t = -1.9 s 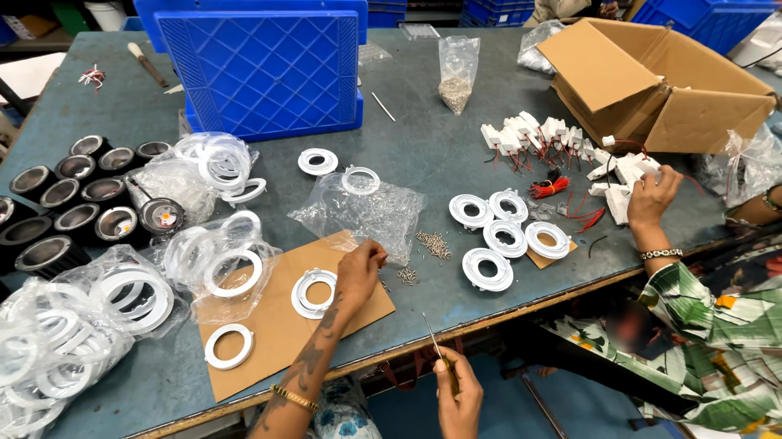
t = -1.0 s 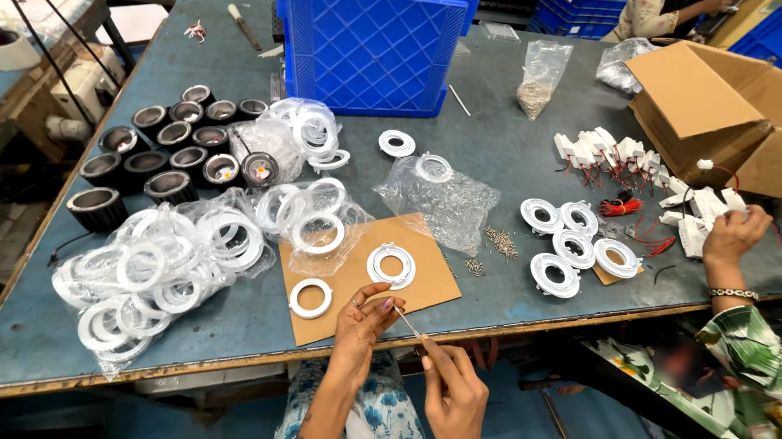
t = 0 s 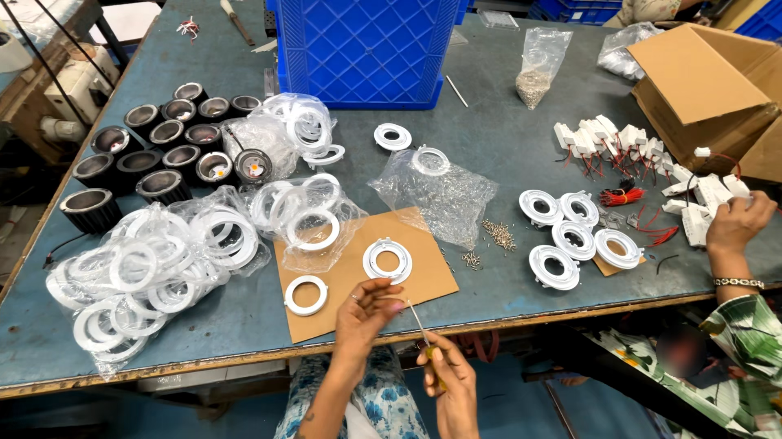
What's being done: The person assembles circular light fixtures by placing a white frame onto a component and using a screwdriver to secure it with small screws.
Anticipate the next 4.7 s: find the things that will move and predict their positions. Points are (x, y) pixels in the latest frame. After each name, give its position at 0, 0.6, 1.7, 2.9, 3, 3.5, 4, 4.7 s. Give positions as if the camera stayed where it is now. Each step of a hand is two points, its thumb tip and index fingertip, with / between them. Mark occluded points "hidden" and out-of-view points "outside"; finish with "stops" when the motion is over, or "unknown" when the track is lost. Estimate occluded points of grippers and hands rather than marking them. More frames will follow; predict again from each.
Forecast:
yellow-handled screwdriver: (428, 344) (444, 342) (421, 333) (407, 329) (406, 331) (404, 334) (405, 340) (407, 341)
white circular light fixture frame: (387, 261) (389, 260) (388, 270) (385, 272) (385, 273) (387, 276) stops
left hand: (397, 305)/(390, 282) (390, 282)/(392, 270) (385, 294)/(399, 282) (383, 295)/(397, 284) (384, 296)/(397, 285) (383, 298)/(398, 288) stops
right hand: (438, 351)/(427, 335) (440, 345)/(441, 330) (422, 339)/(423, 323) (412, 343)/(411, 326) (406, 342)/(411, 329) (408, 342)/(409, 333) (402, 339)/(409, 334) (407, 346)/(412, 342)

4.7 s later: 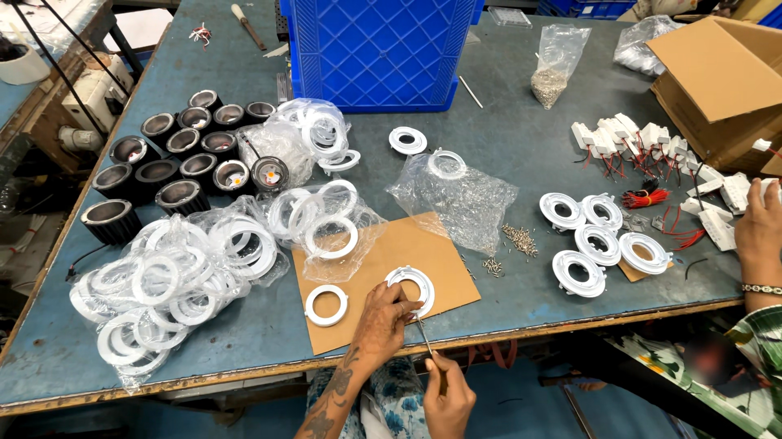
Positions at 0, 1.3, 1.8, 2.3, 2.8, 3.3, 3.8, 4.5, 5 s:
yellow-handled screwdriver: (431, 354) (433, 353) (434, 350) (436, 351) (438, 347) (435, 350) (461, 363) (484, 370) (506, 338)
left hand: (405, 316)/(422, 304) (408, 317)/(425, 304) (409, 316)/(424, 299) (410, 318)/(422, 292) (409, 313)/(418, 284) (413, 317)/(427, 289) (413, 320)/(424, 280) (423, 304)/(418, 243) (408, 300)/(404, 248)
right hand: (432, 359)/(436, 356) (430, 359)/(438, 356) (433, 356)/(440, 346) (434, 355)/(440, 345) (439, 357)/(440, 343) (439, 357)/(434, 340) (458, 369)/(459, 346) (478, 373)/(484, 353) (493, 346)/(490, 331)

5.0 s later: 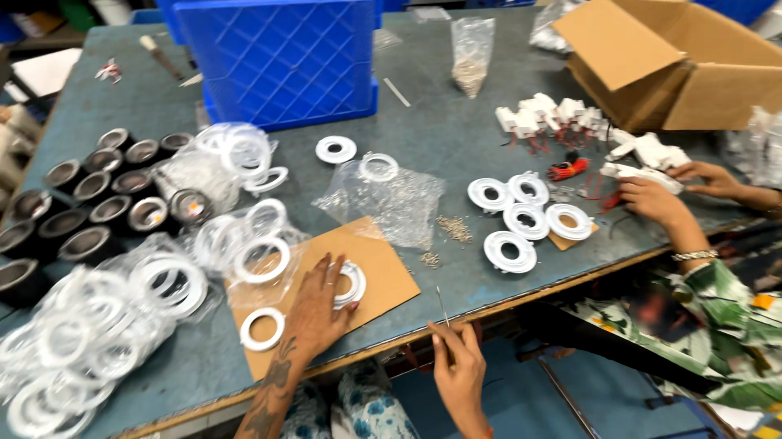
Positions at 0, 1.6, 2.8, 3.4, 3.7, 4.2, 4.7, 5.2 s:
yellow-handled screwdriver: (447, 326) hidden (365, 297) (364, 281) (390, 294) (387, 321) (379, 322) (380, 323)
white circular light fixture frame: (342, 284) (407, 274) (352, 273) stops
left hand: (351, 304)/(338, 254) (402, 290)/(393, 255) (345, 287)/(346, 284) (341, 283)/(347, 284) (345, 284)/(346, 283) (341, 285)/(347, 295) (341, 283)/(344, 303) (342, 284)/(345, 303)
right hand: (436, 336)/(431, 321) (419, 331)/(422, 327) (350, 299)/(354, 293) (346, 289)/(351, 281) (379, 293)/(385, 273) (384, 324)/(382, 309) (377, 324)/(371, 308) (377, 324)/(370, 309)

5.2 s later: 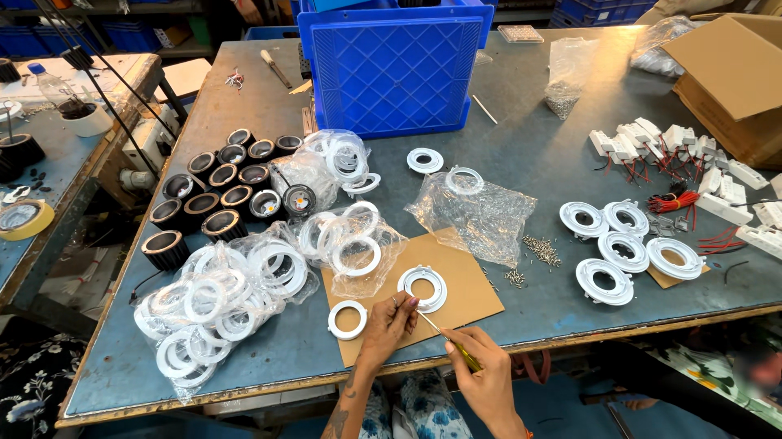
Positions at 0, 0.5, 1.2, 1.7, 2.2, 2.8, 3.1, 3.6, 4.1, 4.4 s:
yellow-handled screwdriver: (453, 344) (462, 344) (458, 349) (475, 351) (466, 351) (454, 347) (454, 345) (449, 343) (449, 346) (457, 345)
left hand: (416, 299)/(415, 317) (426, 307)/(420, 323) (414, 299)/(415, 309) (425, 312)/(424, 297) (425, 319)/(426, 301) stops
right hand: (450, 344)/(444, 328) (458, 344)/(449, 332) (462, 351)/(452, 338) (469, 355)/(468, 337) (464, 357)/(461, 338) (456, 353)/(451, 336) (455, 352)/(450, 335) (454, 353)/(448, 334) (449, 358)/(448, 342) (455, 348)/(456, 341)

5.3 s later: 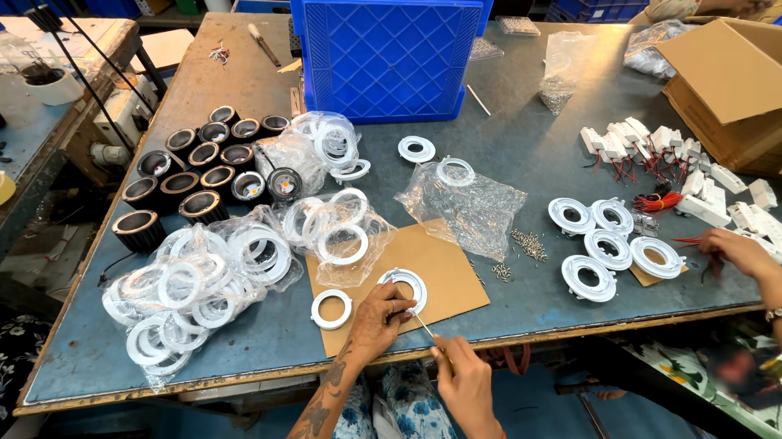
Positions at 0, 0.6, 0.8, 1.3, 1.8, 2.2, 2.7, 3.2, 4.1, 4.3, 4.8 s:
yellow-handled screwdriver: (436, 341) (440, 343) (441, 344) (454, 342) (459, 336) (459, 326) (456, 324) (451, 321) (445, 316) stops
white circular light fixture frame: (402, 291) (402, 293) (403, 292) (408, 283) (408, 273) (409, 271) (406, 270) (409, 271) (413, 274) stops
left hand: (407, 315)/(416, 302) (407, 316)/(416, 303) (408, 315)/(416, 303) (405, 299)/(412, 289) (403, 276)/(408, 273) (406, 274)/(409, 269) (402, 272)/(402, 271) (406, 270)/(408, 266) (410, 273)/(414, 268) stops
right hand: (438, 349)/(436, 340) (443, 347)/(444, 340) (439, 345)/(443, 340) (449, 347)/(447, 340) (454, 343)/(452, 334) (453, 328)/(455, 323) (450, 327)/(453, 321) (446, 323)/(449, 307) (446, 323)/(441, 302) stops

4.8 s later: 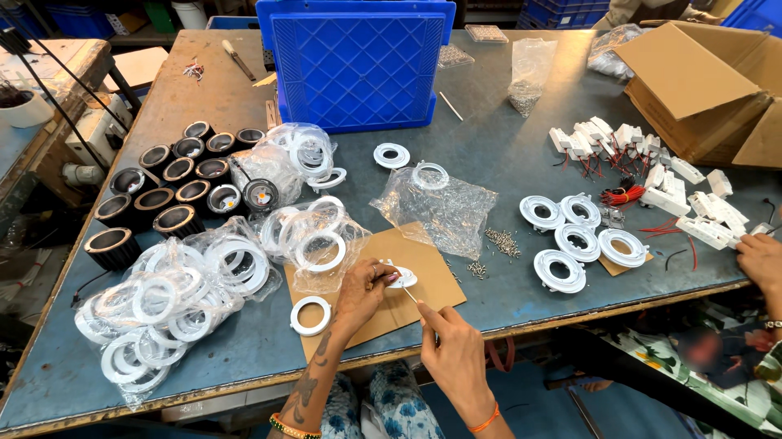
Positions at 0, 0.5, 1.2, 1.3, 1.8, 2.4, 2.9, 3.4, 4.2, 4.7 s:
yellow-handled screwdriver: (425, 313) (467, 297) (521, 287) (525, 285) (528, 290) (528, 290) (476, 345) (413, 361) (413, 368) (438, 370)
left hand: (392, 276)/(395, 272) (389, 284)/(395, 278) (402, 292)/(405, 276) (418, 288)/(421, 275) (479, 275)/(482, 274) (471, 264)/(470, 263) (387, 320)/(388, 312) (370, 329)/(377, 336) (378, 336)/(371, 344) (404, 338)/(398, 323)
right hand: (427, 323)/(417, 303) (463, 302)/(462, 286) (514, 288)/(518, 275) (519, 285)/(522, 274) (524, 288)/(527, 280) (524, 292)/(526, 284) (468, 346)/(472, 329) (423, 377)/(417, 361) (425, 377)/(417, 365) (449, 375)/(437, 361)

